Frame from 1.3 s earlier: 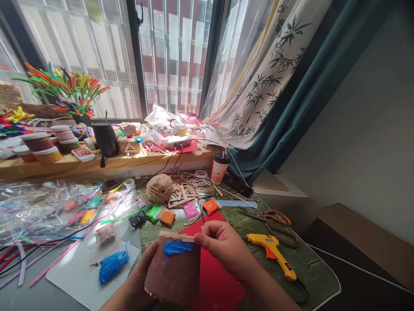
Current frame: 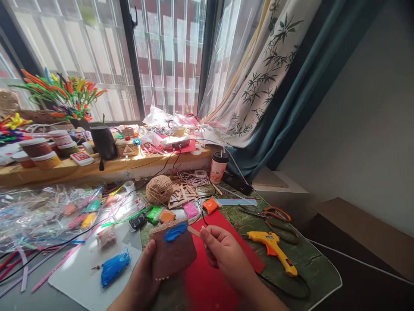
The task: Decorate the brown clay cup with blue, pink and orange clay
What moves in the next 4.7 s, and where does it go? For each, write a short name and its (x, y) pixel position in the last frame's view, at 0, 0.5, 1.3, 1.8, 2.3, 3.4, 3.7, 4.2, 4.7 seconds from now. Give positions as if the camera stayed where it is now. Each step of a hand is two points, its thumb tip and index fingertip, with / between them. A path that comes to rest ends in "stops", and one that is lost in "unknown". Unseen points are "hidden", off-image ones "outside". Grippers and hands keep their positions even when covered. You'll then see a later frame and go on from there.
brown clay cup with blue patch: (173, 250) (170, 240) (166, 246) (159, 239) (158, 242) (159, 240) (161, 243) stops
wooden craft stick: (197, 233) (202, 247) (185, 234) (171, 246) (162, 252) (172, 246) (167, 250) (168, 246) (174, 249)
left hand: (155, 239)/(167, 229) (160, 249)/(153, 220) (182, 259)/(186, 241) (175, 253)/(181, 248) (179, 259)/(189, 255) (178, 258)/(184, 255) (180, 259)/(189, 249) (179, 260)/(188, 248) (178, 263)/(188, 251)
right hand: (201, 227)/(206, 246) (206, 249)/(201, 252) (189, 239)/(186, 251) (174, 248)/(178, 262) (165, 247)/(176, 261) (178, 240)/(186, 257) (168, 246)/(180, 263) (169, 244)/(182, 260) (181, 242)/(190, 259)

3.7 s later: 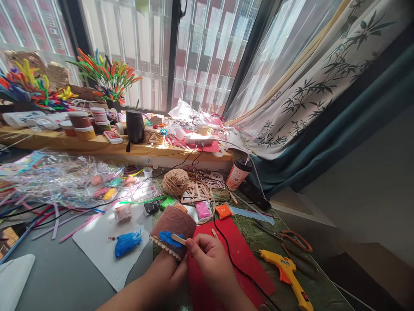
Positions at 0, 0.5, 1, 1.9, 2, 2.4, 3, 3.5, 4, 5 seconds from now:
brown clay cup with blue patch: (173, 232) (173, 232) (174, 234) (183, 234) (181, 232) (177, 229) (178, 229) (180, 231) stops
wooden craft stick: (182, 241) (184, 237) (189, 242) (204, 240) (193, 246) (183, 243) (186, 238) (193, 234) (195, 236) (187, 242)
left hand: (191, 253)/(199, 246) (189, 253)/(199, 244) (188, 255)/(198, 247) (187, 258)/(194, 249) (187, 254)/(190, 253) (187, 252)/(189, 252) (189, 254)/(195, 243) (190, 255)/(196, 237) (191, 258)/(199, 242) (191, 255)/(195, 258)
right hand: (185, 238)/(191, 257) (187, 236)/(194, 254) (198, 238)/(201, 256) (216, 246)/(207, 237) (206, 254)/(198, 248) (190, 249)/(186, 249) (192, 240)/(190, 244) (202, 237)/(199, 242) (203, 237)/(199, 241) (194, 247)/(191, 250)

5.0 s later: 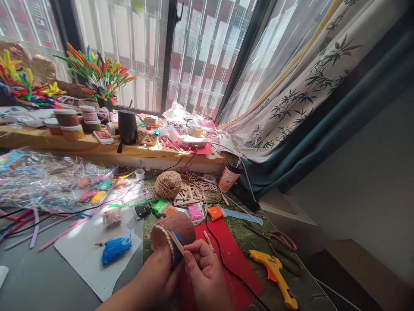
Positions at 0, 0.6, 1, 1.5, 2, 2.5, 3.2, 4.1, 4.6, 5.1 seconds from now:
brown clay cup with blue patch: (173, 237) (173, 237) (173, 236) (171, 233) (170, 231) (167, 231) (163, 230) (167, 232) stops
wooden craft stick: (179, 245) (178, 248) (177, 247) (177, 247) (182, 248) (180, 249) (174, 252) (175, 240) (173, 243) (169, 246)
left hand: (183, 258)/(186, 261) (182, 259)/(186, 262) (181, 259)/(185, 260) (179, 257)/(182, 252) (175, 256)/(179, 239) (177, 264)/(181, 248) (177, 262)/(176, 238) (175, 265)/(181, 240) unknown
right hand: (186, 250)/(183, 253) (185, 252)/(181, 256) (183, 252)/(179, 256) (188, 251)/(184, 257) (186, 258)/(180, 270) (184, 251)/(180, 267) (180, 258)/(179, 269) (182, 242)/(181, 257) (182, 245)/(178, 259) (177, 253)/(174, 265)

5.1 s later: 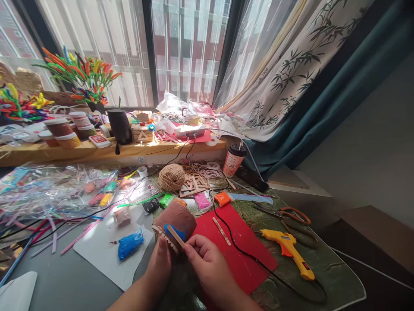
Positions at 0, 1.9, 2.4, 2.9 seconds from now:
wooden craft stick: (177, 238) (181, 237) (187, 236) (181, 240)
right hand: (184, 244)/(185, 254) (189, 242)/(189, 258) (193, 240)/(194, 258) (189, 244)/(191, 262)

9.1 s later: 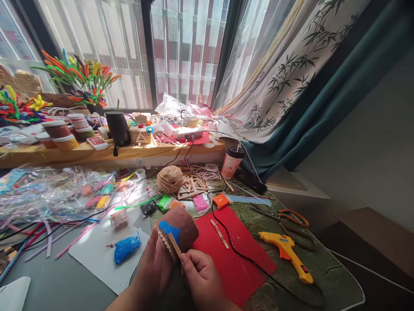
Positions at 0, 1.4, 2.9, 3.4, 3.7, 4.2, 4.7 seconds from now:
brown clay cup with blue patch: hidden (177, 232) (181, 233) (181, 233) (181, 232) (181, 232) (186, 235)
wooden craft stick: (177, 248) (180, 248) (190, 237) (190, 240) (189, 240) (186, 242) (186, 242)
right hand: (183, 252)/(186, 274) (190, 252)/(192, 272) (199, 245)/(196, 262) (200, 246)/(197, 265) (199, 247)/(195, 265) (195, 249)/(191, 267) (192, 248)/(193, 270)

